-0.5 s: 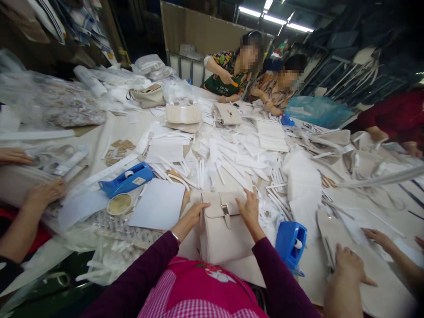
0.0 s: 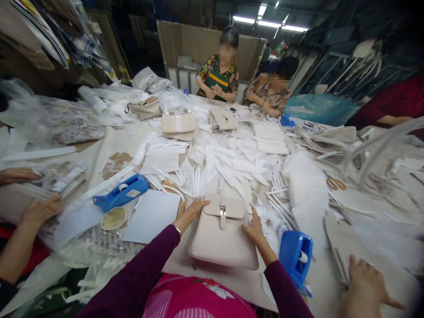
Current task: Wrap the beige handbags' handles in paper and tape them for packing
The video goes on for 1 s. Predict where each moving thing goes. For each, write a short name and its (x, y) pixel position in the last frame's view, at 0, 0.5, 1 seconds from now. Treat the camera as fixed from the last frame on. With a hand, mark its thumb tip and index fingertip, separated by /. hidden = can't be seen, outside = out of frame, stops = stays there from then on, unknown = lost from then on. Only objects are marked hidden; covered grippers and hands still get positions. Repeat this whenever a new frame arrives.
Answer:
beige handbag with gold clasp: (223, 232) (224, 217) (226, 221)
right hand: (243, 223)/(250, 205) (241, 189)/(238, 189) (247, 201)/(244, 198)

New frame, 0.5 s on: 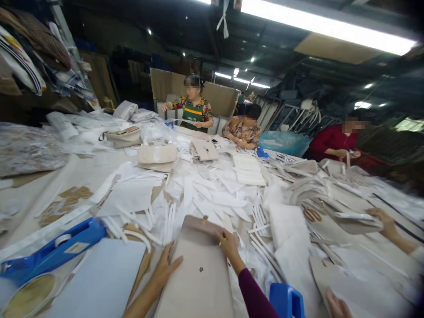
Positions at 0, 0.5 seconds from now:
right hand: (220, 232)/(217, 232) (228, 249)/(225, 243)

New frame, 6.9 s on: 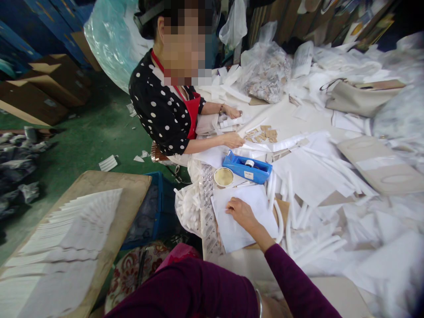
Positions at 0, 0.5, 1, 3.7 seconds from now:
beige handbag with gold clasp: (325, 299) (325, 299) outside outside
thin white tissue paper sheet: (244, 216) (280, 187) outside outside
right hand: (228, 210)/(228, 213) (281, 184)/(273, 184) outside outside

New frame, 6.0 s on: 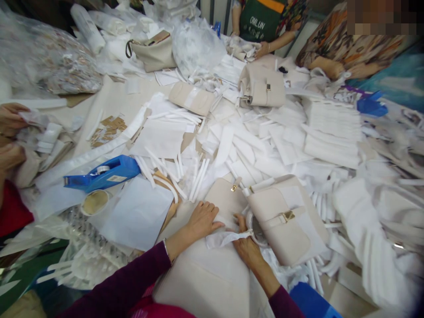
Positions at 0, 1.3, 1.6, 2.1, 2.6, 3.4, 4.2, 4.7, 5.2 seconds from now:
beige handbag with gold clasp: (209, 261) (205, 254) (208, 247) (211, 250) (212, 259) (211, 257) (209, 269) (205, 275) (205, 278)
thin white tissue paper sheet: (222, 250) (209, 250) (211, 246) (218, 247) (218, 248) (216, 243) (217, 249) hidden hidden
white foam strip: hidden hidden hidden (243, 179) (229, 216) (228, 221) hidden hidden hidden
left hand: (224, 226)/(217, 216) (222, 226)/(214, 214) (217, 222)/(221, 216) (215, 221)/(220, 220) (220, 222)/(218, 217) (226, 248)/(230, 224) (223, 256)/(229, 229) (205, 254)/(212, 227) (203, 252)/(205, 220)
right hand: (233, 230)/(233, 218) (227, 222)/(227, 221) (230, 221)/(230, 222) (247, 179)/(247, 178) (239, 222)/(232, 218) (230, 226)/(231, 222) (225, 203)/(228, 204) (219, 254)/(219, 249) (214, 261)/(223, 263)

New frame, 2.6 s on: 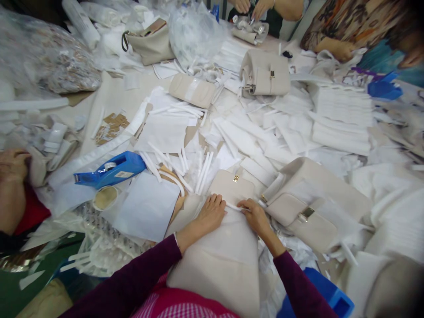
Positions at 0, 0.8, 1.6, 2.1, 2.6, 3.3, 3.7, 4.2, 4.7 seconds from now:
beige handbag with gold clasp: (220, 247) (219, 245) (215, 261) (209, 271) (207, 277) (211, 273) (214, 275) (205, 262) (195, 247)
left hand: (226, 212)/(224, 208) (233, 236)/(236, 214) (230, 245)/(235, 219) (213, 243)/(219, 218) (211, 241)/(211, 212) (211, 237)/(210, 207) (208, 244)/(208, 209) unknown
right hand: (245, 212)/(238, 208) (236, 216)/(236, 212) (231, 194)/(234, 195) (227, 242)/(227, 237) (222, 248)/(231, 251) (219, 248)/(228, 248) (222, 243)/(221, 247) unknown

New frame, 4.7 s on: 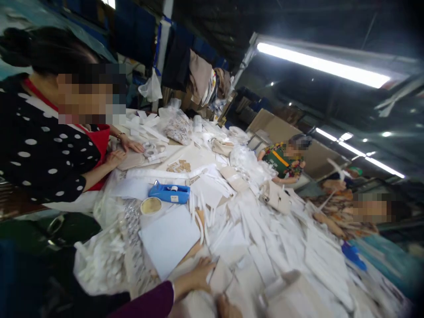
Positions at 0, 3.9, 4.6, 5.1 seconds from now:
beige handbag with gold clasp: (212, 296) outside stops
beige handbag with gold clasp: (298, 302) (222, 186) stops
left hand: (216, 300)/(219, 265) (219, 186)/(214, 176) (240, 257)/(246, 257) (239, 264)/(245, 264)
right hand: (220, 300)/(219, 294) (248, 192)/(250, 189) outside/(267, 306) (265, 301)/(261, 294)

